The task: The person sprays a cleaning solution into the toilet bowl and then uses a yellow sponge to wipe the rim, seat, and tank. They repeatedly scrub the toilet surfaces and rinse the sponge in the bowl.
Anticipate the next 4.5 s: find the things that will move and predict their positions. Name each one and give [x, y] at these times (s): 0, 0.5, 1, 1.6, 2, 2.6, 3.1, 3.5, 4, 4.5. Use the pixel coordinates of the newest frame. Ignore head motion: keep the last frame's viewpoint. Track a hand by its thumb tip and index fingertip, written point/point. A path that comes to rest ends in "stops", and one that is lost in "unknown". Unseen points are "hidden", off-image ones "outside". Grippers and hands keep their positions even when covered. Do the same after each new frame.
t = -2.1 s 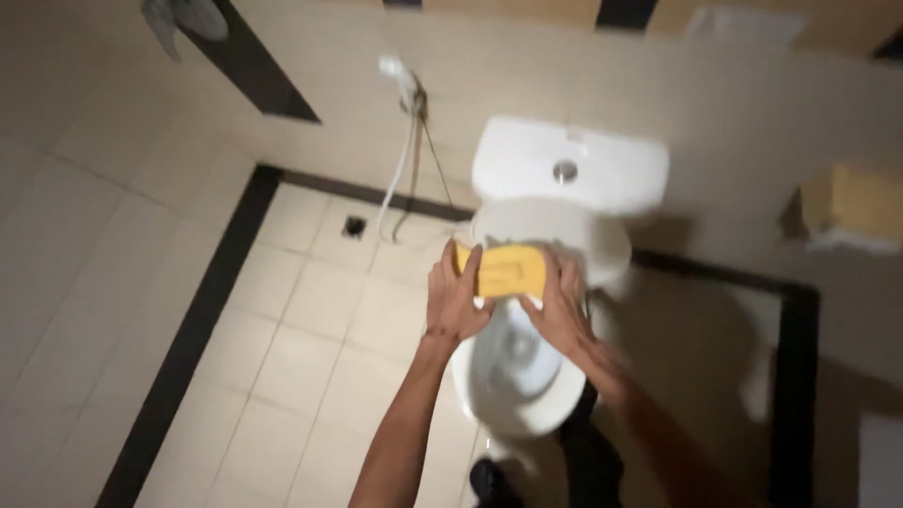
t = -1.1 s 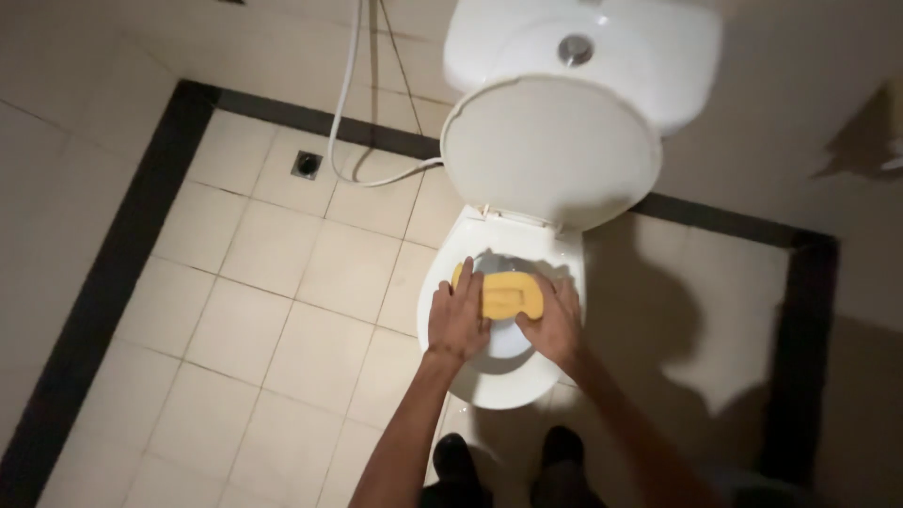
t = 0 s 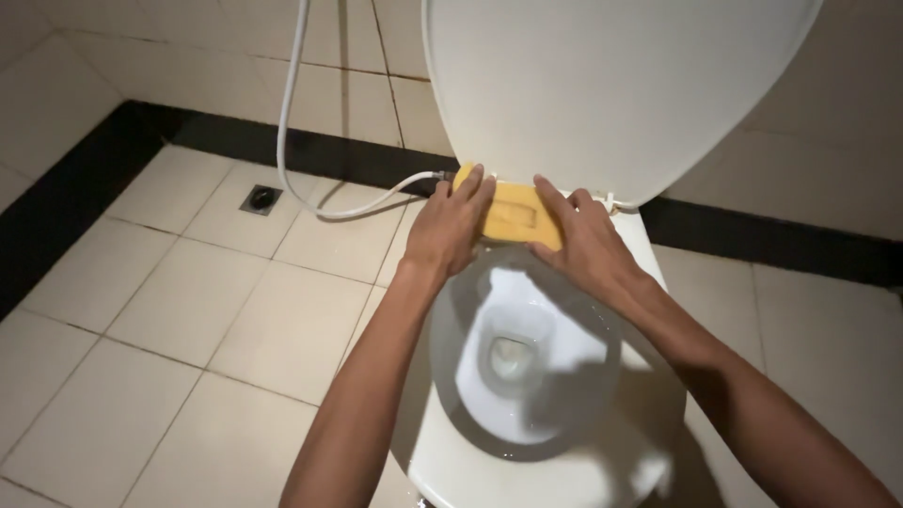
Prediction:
yellow sponge: [511, 213] [495, 203] [467, 231] [426, 303] [418, 358] [430, 436] [438, 462] [432, 443] [473, 425] [578, 483]
left hand: [470, 246]/[488, 177] [455, 217]/[477, 175] [435, 260]/[446, 213] [400, 338]/[388, 295] [401, 411]/[383, 368] [409, 506]/[392, 456] outside/[394, 480] outside/[387, 453] [472, 482]/[441, 421] outside/[540, 488]
right hand: [532, 252]/[540, 179] [515, 235]/[520, 183] [494, 261]/[490, 211] [455, 327]/[436, 276] [463, 363]/[428, 316] [486, 427]/[434, 386] [496, 436]/[445, 403] [493, 432]/[440, 394] [538, 430]/[488, 386] [620, 472]/[572, 437]

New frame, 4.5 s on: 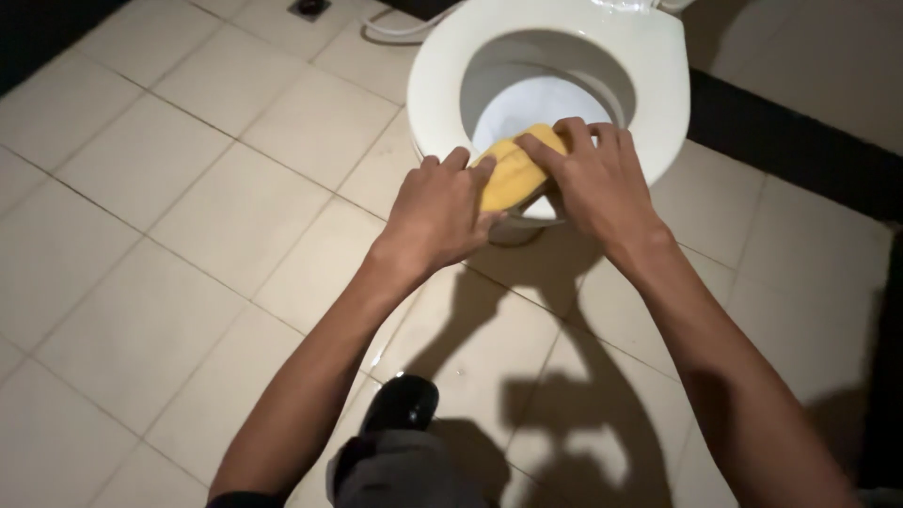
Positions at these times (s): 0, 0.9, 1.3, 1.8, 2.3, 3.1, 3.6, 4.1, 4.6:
yellow sponge: [515, 169] [657, 201] [648, 180] [658, 149] [685, 113] [608, 53] [525, 18] [639, 72] [557, 24]
left hand: [496, 220]/[485, 160] [624, 236]/[636, 185] [603, 200]/[641, 155] [612, 167]/[652, 121] [635, 137]/[675, 88] [572, 90]/[588, 34] [498, 54]/[499, 6] [597, 85]/[615, 50] [521, 50]/[538, 6]
right hand: [551, 183]/[523, 139] [695, 232]/[679, 178] [674, 207]/[690, 162] [672, 194]/[698, 136] [718, 144]/[738, 87] [635, 58]/[640, 23] [553, 18]/outside [667, 86]/[673, 49] [588, 35]/outside

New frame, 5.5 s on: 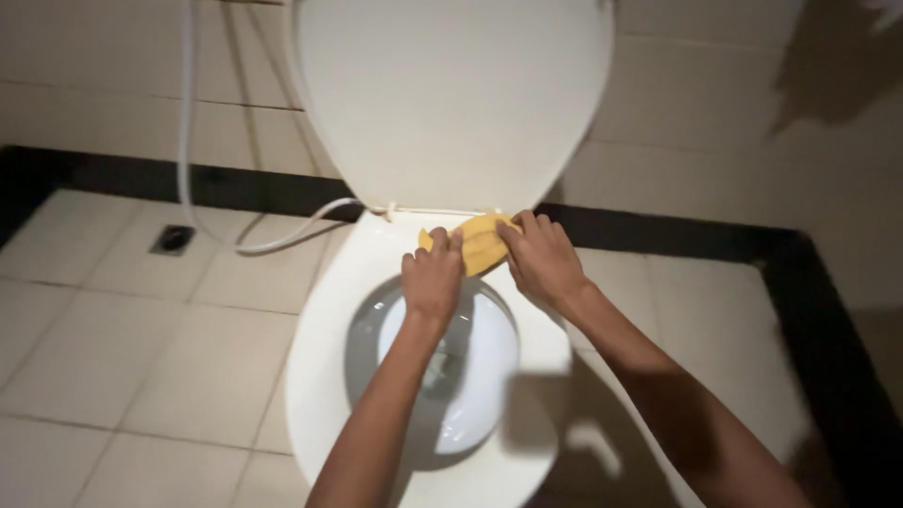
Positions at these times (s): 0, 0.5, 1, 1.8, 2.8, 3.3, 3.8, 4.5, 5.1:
yellow sponge: [478, 244] [503, 232] [408, 232] [339, 315] [340, 311] [378, 277] [404, 271] [455, 198] [542, 63]
left hand: [447, 263]/[451, 231] [463, 252]/[483, 218] [376, 263]/[383, 223] [335, 370]/[314, 313] [288, 369]/[288, 286] [357, 329]/[318, 261] [369, 319]/[362, 258] [401, 237]/[415, 165] [488, 117]/[498, 14]
right hand: [513, 253]/[502, 224] [534, 242]/[531, 214] [437, 234]/[428, 211] [373, 314]/[365, 279] [372, 347]/[361, 264] [412, 299]/[406, 228] [433, 303]/[431, 225] [489, 240]/[498, 153] [566, 138]/[595, 43]

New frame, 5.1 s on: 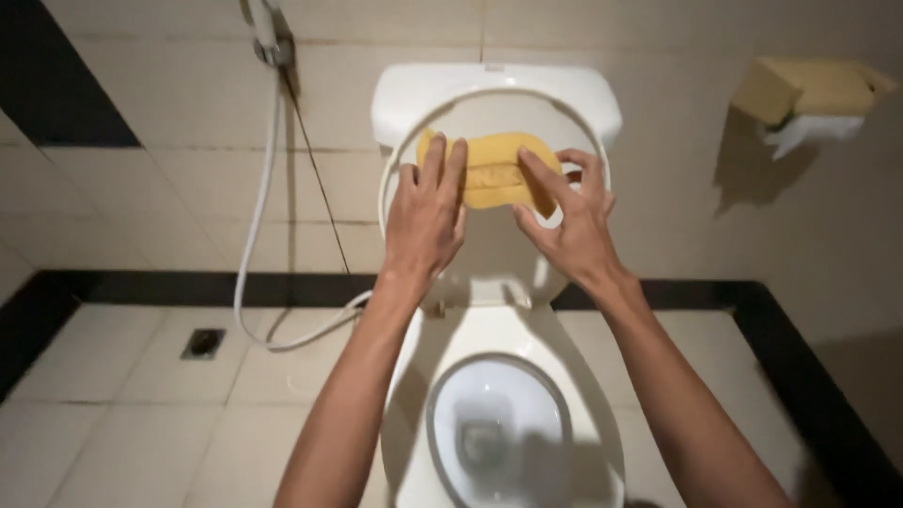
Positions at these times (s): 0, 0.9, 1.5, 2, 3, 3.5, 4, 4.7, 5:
yellow sponge: [491, 169] [454, 143] [457, 134] [496, 137] [443, 159] [457, 173] [534, 179] [493, 179] [432, 186]
left hand: [457, 208]/[457, 142] [431, 179]/[419, 144] [442, 180]/[427, 135] [462, 165]/[471, 119] [410, 199]/[410, 155] [438, 211]/[429, 176] [495, 206]/[509, 163] [449, 200]/[467, 159] [395, 217]/[406, 174]
right hand: [516, 217]/[524, 155] [484, 165]/[465, 123] [490, 150]/[474, 115] [523, 172]/[524, 131] [479, 168]/[464, 136] [498, 188]/[475, 152] [561, 210]/[559, 169] [515, 214]/[520, 173] [463, 213]/[455, 175]

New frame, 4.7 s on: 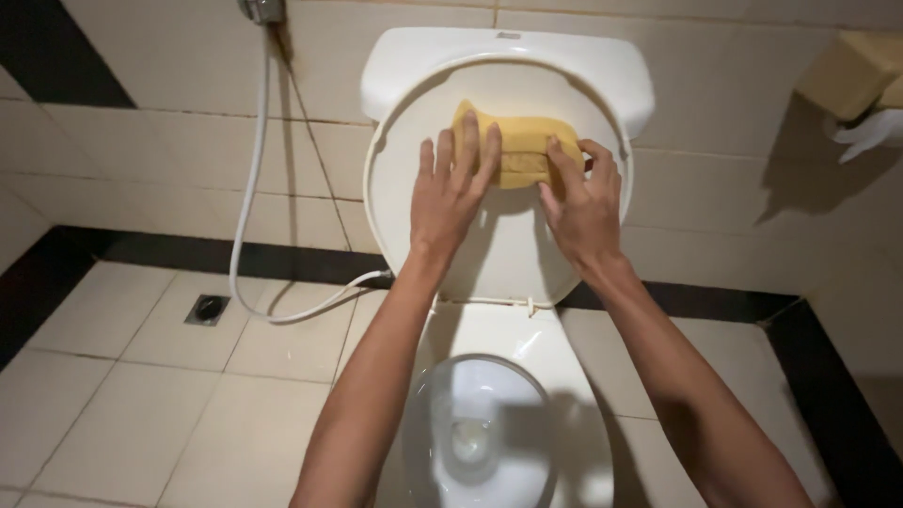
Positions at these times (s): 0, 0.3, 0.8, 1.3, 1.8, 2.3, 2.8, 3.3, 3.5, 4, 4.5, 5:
yellow sponge: [518, 150] [446, 154] [438, 185] [538, 181] [535, 198] [439, 194] [421, 218] [510, 215] [540, 218] [522, 242] [449, 224] [410, 247]
left hand: [465, 171]/[488, 125] [403, 187]/[417, 138] [411, 213]/[410, 178] [489, 211]/[512, 168] [485, 209]/[516, 174] [391, 207]/[413, 171] [382, 246]/[392, 209] [478, 235]/[478, 206] [499, 239]/[509, 207] [472, 248]/[500, 220] [399, 236]/[423, 206] [371, 269]/[382, 237]
right hand: [540, 192]/[550, 144] [480, 187]/[473, 143] [484, 203]/[459, 170] [576, 203]/[568, 169] [554, 238]/[566, 205] [466, 231]/[467, 195] [453, 232]/[441, 209] [540, 231]/[532, 205] [568, 242]/[567, 213] [538, 277]/[553, 248] [473, 257]/[481, 225] [445, 263]/[429, 237]

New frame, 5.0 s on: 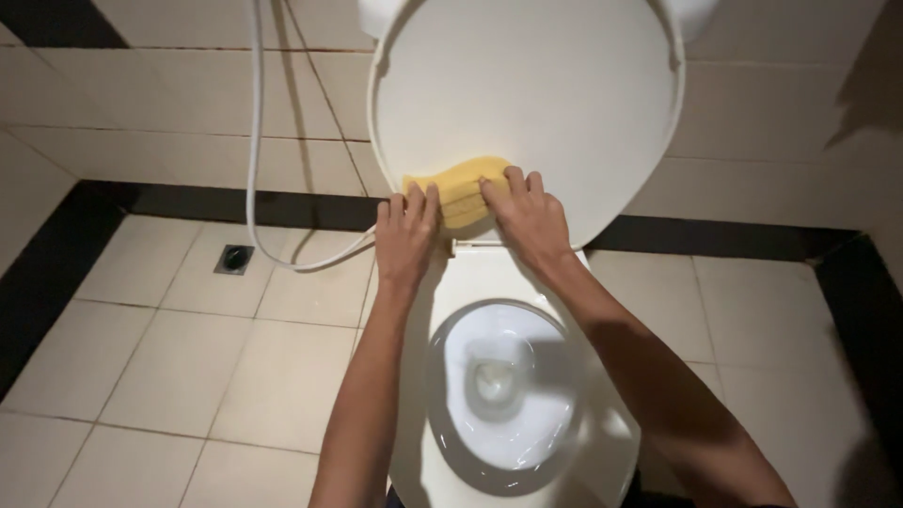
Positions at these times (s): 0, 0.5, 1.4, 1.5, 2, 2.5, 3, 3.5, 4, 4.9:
yellow sponge: [461, 192] [553, 190] [499, 212] [487, 209] [477, 212] [534, 211] [591, 202] [592, 204] [554, 218] [512, 165]
left hand: [419, 218]/[430, 183] [520, 215]/[522, 192] [458, 222]/[467, 195] [445, 225]/[456, 191] [440, 236]/[445, 205] [505, 228]/[505, 224] [565, 236]/[558, 224] [577, 248]/[563, 225] [534, 251]/[525, 234] [460, 183]/[472, 145]
right hand: [502, 209]/[484, 180] [589, 208]/[576, 183] [525, 235]/[528, 217] [515, 231]/[515, 210] [506, 227]/[501, 206] [562, 230]/[552, 204] [619, 214]/[603, 191] [608, 215]/[600, 195] [578, 230]/[568, 209] [546, 192]/[550, 163]

